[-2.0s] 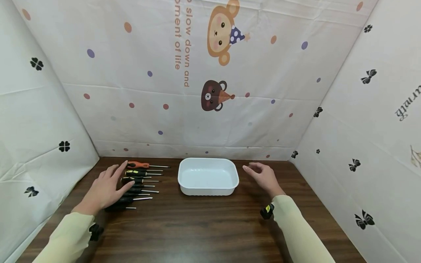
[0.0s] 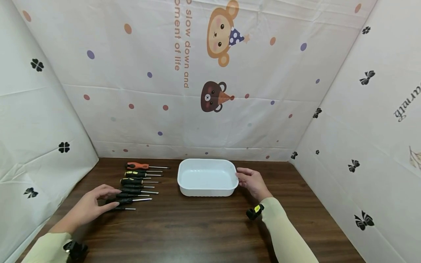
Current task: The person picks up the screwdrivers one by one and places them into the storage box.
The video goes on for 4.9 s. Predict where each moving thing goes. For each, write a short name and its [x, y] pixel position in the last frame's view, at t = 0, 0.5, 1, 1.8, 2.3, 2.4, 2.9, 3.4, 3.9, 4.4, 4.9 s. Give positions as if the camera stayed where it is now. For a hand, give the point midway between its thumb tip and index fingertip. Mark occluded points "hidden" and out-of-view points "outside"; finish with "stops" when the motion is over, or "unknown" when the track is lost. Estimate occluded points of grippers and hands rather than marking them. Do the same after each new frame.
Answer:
small black screwdriver: [121, 209] [121, 209] [121, 209] [121, 208] [121, 208] [121, 208] [121, 208] [121, 208] [121, 204] [131, 192] [145, 182]
left hand: [119, 200] [115, 201] [112, 204] [111, 209] [111, 212] [110, 212] [111, 214] [110, 214] [112, 210] [121, 196] [137, 185]

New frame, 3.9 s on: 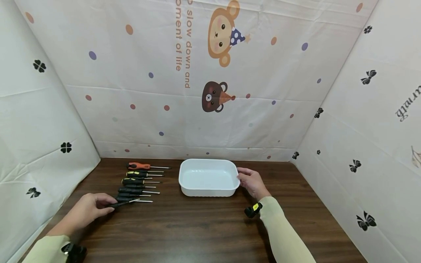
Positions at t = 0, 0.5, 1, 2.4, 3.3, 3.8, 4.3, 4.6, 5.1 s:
small black screwdriver: [123, 204] [133, 192] [146, 182] [181, 169] [194, 169] [199, 166] [202, 166] [205, 166] [207, 166]
left hand: [114, 210] [123, 196] [138, 185] [174, 171] [189, 170] [194, 167] [198, 167] [200, 167] [204, 165]

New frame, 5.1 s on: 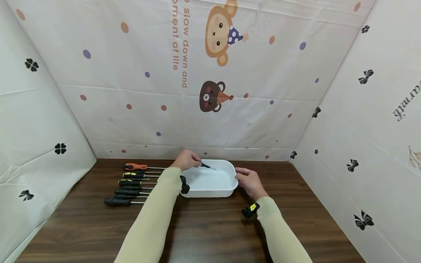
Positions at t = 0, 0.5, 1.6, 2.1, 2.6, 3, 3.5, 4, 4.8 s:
small black screwdriver: [205, 166] [207, 170] [206, 173] stops
left hand: [202, 166] [203, 169] [202, 173] [200, 173] [202, 173] [203, 171] [200, 173] [201, 173] [194, 172]

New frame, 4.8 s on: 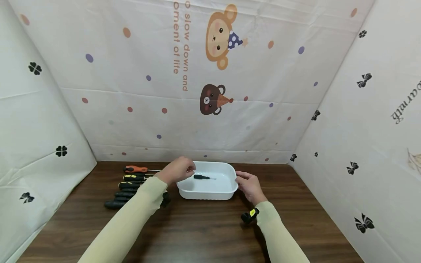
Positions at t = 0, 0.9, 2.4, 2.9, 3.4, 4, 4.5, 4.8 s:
left hand: [194, 174] [165, 187] [124, 205] [119, 206] [114, 207] stops

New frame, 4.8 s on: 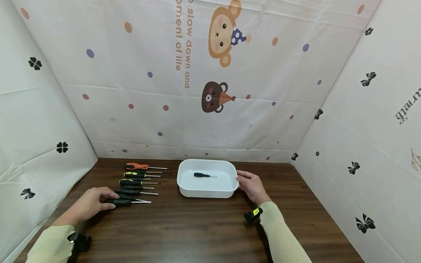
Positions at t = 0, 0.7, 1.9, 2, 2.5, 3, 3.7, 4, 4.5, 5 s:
large black screwdriver: [128, 202] [129, 200] [133, 194] [134, 192] [145, 184] [156, 178] [169, 172] [175, 171] [187, 170] [194, 171]
left hand: [115, 205] [117, 203] [120, 196] [122, 194] [132, 185] [144, 180] [161, 174] [167, 172] [179, 173] [187, 172]

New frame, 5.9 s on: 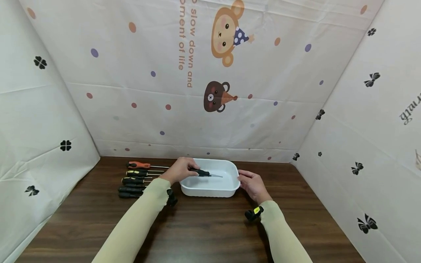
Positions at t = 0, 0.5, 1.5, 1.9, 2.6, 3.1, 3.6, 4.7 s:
left hand: [200, 173] [202, 176] [199, 180] [199, 181] [198, 181] [198, 180] [196, 174] [174, 181]

